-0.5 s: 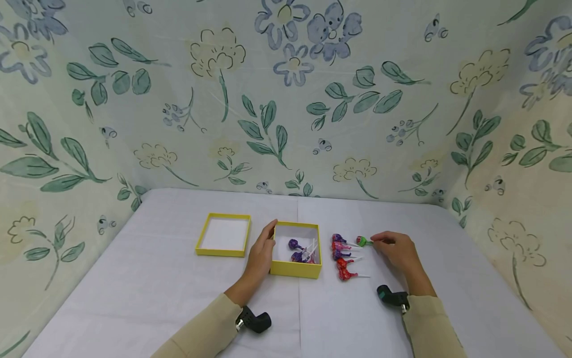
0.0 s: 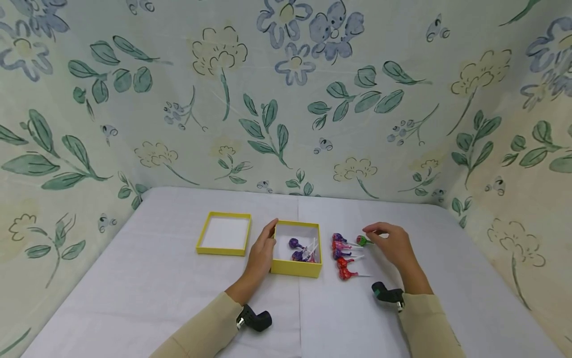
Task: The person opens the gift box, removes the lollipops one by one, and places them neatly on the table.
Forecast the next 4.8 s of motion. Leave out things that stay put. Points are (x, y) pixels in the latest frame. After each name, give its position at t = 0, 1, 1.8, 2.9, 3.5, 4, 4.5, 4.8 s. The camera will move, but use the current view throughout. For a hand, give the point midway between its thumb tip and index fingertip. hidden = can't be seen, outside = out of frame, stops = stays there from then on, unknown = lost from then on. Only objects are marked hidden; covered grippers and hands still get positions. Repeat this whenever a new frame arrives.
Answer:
purple lollipop: (305, 258) (305, 258) (305, 258) (304, 255) (303, 254) (302, 251) (313, 249) (325, 249)
right hand: (371, 232) (327, 240) (312, 254) (311, 254) (311, 253) (313, 247) (326, 246) (339, 246)

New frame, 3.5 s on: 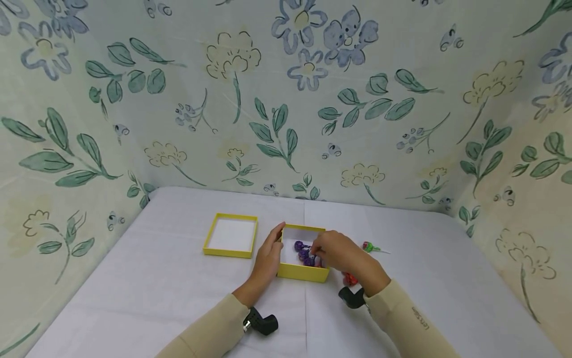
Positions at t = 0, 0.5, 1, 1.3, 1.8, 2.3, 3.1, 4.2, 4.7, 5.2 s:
purple lollipop: (309, 260) (309, 256) (320, 255) (332, 255) (355, 251) (370, 246) (376, 250) (375, 256) stops
right hand: (318, 258) (320, 252) (334, 252) (346, 252) (372, 250) (388, 246) (394, 250) (392, 256) stops

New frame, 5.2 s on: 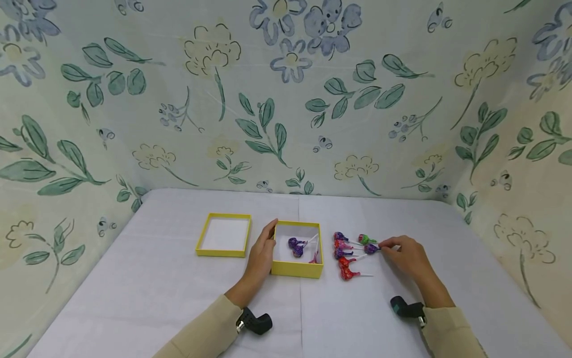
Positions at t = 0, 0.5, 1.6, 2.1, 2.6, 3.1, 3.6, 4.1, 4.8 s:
right hand: (387, 249) (387, 249) (378, 240) (362, 237) (336, 226) (316, 227) (313, 238) (308, 248) (309, 253)

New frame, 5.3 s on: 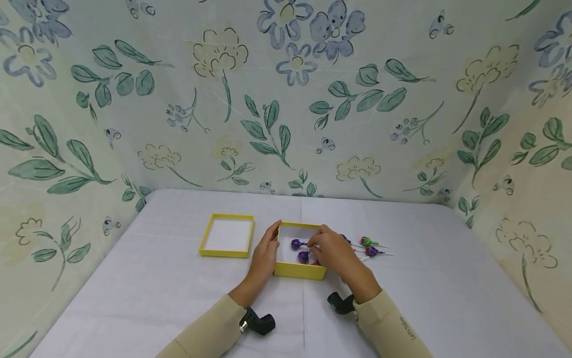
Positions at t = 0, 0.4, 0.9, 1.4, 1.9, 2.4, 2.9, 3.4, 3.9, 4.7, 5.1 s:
purple lollipop: (304, 257) (304, 254) (305, 246) (311, 240) (322, 236) (325, 233) (337, 235) (357, 236) (366, 247) (369, 257) (371, 259)
right hand: (313, 251) (314, 249) (316, 244) (323, 238) (335, 236) (338, 239) (352, 239) (372, 240) (383, 252) (386, 262) (388, 264)

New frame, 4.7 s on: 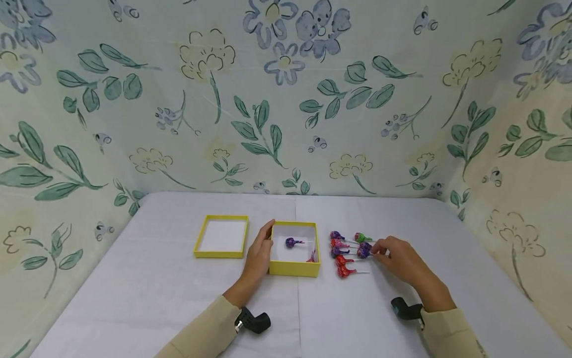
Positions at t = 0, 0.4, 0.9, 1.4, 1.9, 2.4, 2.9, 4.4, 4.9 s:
right hand: (379, 257) (381, 259) (382, 258) (384, 256) (384, 257) (380, 250) (360, 238) (303, 242) (302, 244)

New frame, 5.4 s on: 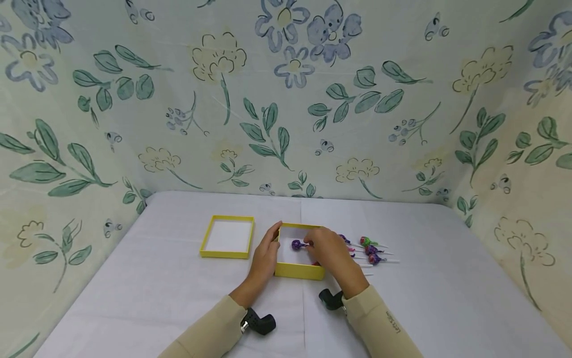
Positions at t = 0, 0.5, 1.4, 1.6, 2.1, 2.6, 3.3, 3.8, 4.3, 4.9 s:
purple lollipop: (297, 245) (299, 244) (300, 237) (302, 232) (303, 228) (316, 225) (351, 243) (365, 246) (370, 250) (375, 259)
right hand: (309, 247) (310, 247) (311, 240) (313, 236) (316, 230) (330, 227) (365, 245) (382, 249) (385, 254) (390, 264)

